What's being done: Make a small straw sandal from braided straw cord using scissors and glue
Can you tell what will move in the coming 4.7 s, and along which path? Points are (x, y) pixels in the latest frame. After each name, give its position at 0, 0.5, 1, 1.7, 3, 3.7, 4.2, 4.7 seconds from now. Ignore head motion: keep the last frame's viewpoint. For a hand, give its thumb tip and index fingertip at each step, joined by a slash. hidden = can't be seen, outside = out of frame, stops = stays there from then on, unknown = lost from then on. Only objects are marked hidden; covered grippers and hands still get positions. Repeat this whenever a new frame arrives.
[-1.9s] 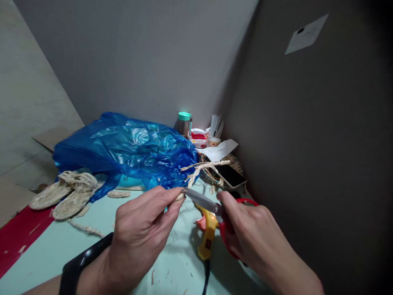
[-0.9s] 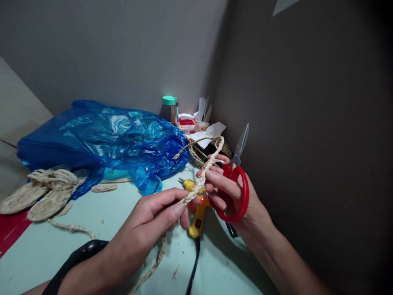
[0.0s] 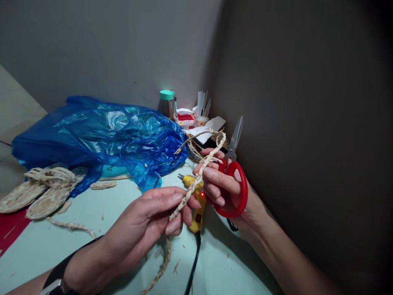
red-handled scissors: (230, 161) (225, 159) (198, 187) (202, 184) (223, 162) (199, 190) (204, 184) (204, 184)
braided straw cord: (183, 202) (178, 190) (162, 173) (169, 178) (185, 192) (170, 177) (177, 179) (172, 178)
left hand: (186, 192)/(198, 204) (184, 190)/(181, 191) (167, 180)/(168, 169) (172, 186)/(173, 201) (191, 200)/(195, 212) (170, 189)/(183, 192) (178, 190)/(186, 204) (171, 184)/(182, 186)
right hand: (204, 168)/(206, 155) (199, 165)/(202, 162) (198, 194)/(193, 167) (211, 190)/(201, 163) (196, 171)/(201, 160) (200, 192)/(192, 169) (214, 185)/(202, 163) (208, 185)/(203, 167)

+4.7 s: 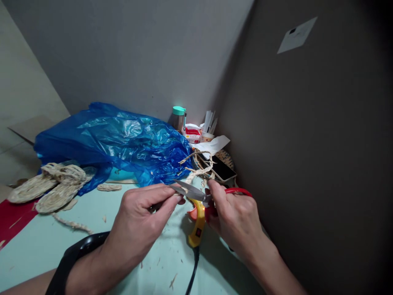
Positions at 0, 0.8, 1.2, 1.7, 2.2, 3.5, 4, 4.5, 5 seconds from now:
red-handled scissors: (209, 198) (231, 190) (227, 177) (178, 182) (181, 207) (193, 197) (188, 201) (189, 202) (201, 193)
braided straw cord: (182, 189) (184, 193) (184, 199) (144, 204) (148, 198) (147, 202) (150, 203) (150, 205) (151, 207)
left hand: (181, 195)/(191, 198) (185, 194)/(188, 206) (189, 202)/(197, 212) (148, 203)/(157, 212) (149, 202)/(160, 198) (149, 202)/(156, 193) (149, 207)/(159, 194) (149, 208)/(156, 199) (153, 206)/(163, 193)
right hand: (213, 200)/(209, 183) (209, 182)/(213, 173) (202, 177)/(209, 164) (156, 187)/(164, 167) (185, 213)/(179, 189) (188, 202)/(185, 194) (181, 209)/(183, 192) (198, 207)/(185, 186) (184, 194)/(187, 190)

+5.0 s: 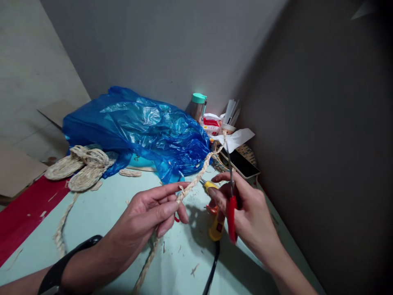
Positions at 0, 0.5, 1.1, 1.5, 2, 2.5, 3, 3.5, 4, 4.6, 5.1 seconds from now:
red-handled scissors: (232, 190) (229, 187) (228, 193) (212, 205) (211, 210) (210, 210) (229, 202) (253, 181) (286, 172) (317, 170) (296, 171)
braided straw cord: (179, 199) (195, 208) (184, 206) (176, 195) (177, 195) (176, 199) (179, 201) (190, 212) (187, 218) (151, 247) (182, 113)
left hand: (182, 199)/(190, 186) (183, 221)/(204, 203) (188, 209)/(190, 209) (179, 202)/(181, 191) (177, 207)/(179, 198) (181, 207)/(180, 203) (183, 205)/(185, 199) (192, 214)/(195, 218) (193, 226)/(194, 223) (130, 265)/(139, 261) unknown
right hand: (213, 189)/(215, 185) (202, 193)/(209, 191) (204, 193)/(210, 190) (200, 217)/(205, 197) (219, 219)/(204, 195) (221, 218)/(208, 204) (206, 199)/(206, 192) (225, 183)/(228, 178) (255, 167)/(258, 165) (283, 163)/(287, 159) (266, 164)/(266, 162)

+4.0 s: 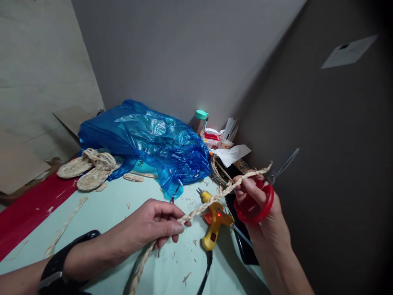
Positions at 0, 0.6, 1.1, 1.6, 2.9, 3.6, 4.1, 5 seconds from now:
red-handled scissors: (268, 184) (292, 184) (277, 183) (267, 181) (249, 185) (247, 186) (234, 191) (245, 183)
braided straw cord: (183, 220) (149, 243) (186, 130) (196, 144) (165, 177) (168, 177) (160, 184) (195, 198)
left hand: (187, 227)/(189, 227) (126, 263)/(134, 261) (156, 49)/(175, 78) (205, 111)/(209, 115) outside/(201, 258) outside/(214, 273) outside (197, 202)/(197, 204)
right hand: (244, 178)/(247, 176) (266, 176)/(271, 174) (252, 176)/(254, 174) (241, 175)/(246, 174) (229, 182)/(232, 181) (228, 183)/(230, 181) (215, 191)/(218, 187) (223, 185)/(228, 179)

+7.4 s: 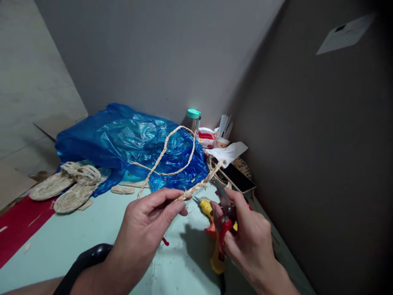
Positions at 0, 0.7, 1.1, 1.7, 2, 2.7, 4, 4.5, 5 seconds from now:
red-handled scissors: (227, 209) (224, 202) (212, 210) (213, 210) (214, 210) (248, 200) (214, 217) (219, 212) (215, 211)
braided straw cord: (184, 197) (189, 200) (184, 192) (192, 197) (195, 194) (191, 215) (182, 197) (180, 196) (184, 195)
left hand: (187, 202)/(186, 199) (192, 200)/(193, 212) (184, 197)/(192, 201) (191, 205)/(199, 207) (190, 207)/(198, 228) (192, 213)/(193, 238) (186, 204)/(181, 201) (184, 199)/(181, 201) (187, 205)/(184, 200)
right hand: (222, 213)/(215, 195) (217, 208)/(214, 188) (215, 218)/(209, 192) (220, 216)/(211, 191) (226, 220)/(212, 191) (220, 199)/(220, 190) (214, 227)/(207, 208) (217, 219)/(213, 200) (217, 216)/(214, 194)

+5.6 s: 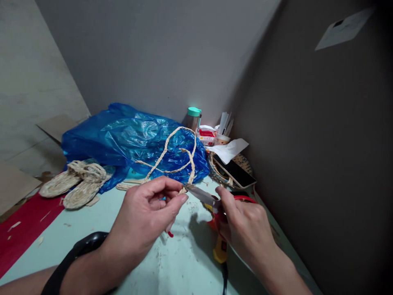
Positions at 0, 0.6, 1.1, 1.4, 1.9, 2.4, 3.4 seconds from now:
red-handled scissors: (217, 203) (214, 205) (216, 205) (218, 206) (245, 192) (248, 191) (217, 210)
braided straw cord: (184, 190) (189, 194) (186, 194) (185, 195) (198, 212) (200, 216) (191, 194)
left hand: (192, 195)/(187, 195) (194, 201)/(188, 205) (190, 198)/(185, 204) (187, 198)/(186, 203) (198, 214)/(204, 215) (204, 217)/(207, 228) (190, 202)/(194, 213)
right hand: (229, 209)/(217, 190) (217, 210)/(213, 187) (226, 212)/(216, 187) (225, 208)/(214, 196) (223, 194)/(220, 185) (219, 196)/(223, 186) (223, 218)/(219, 206)

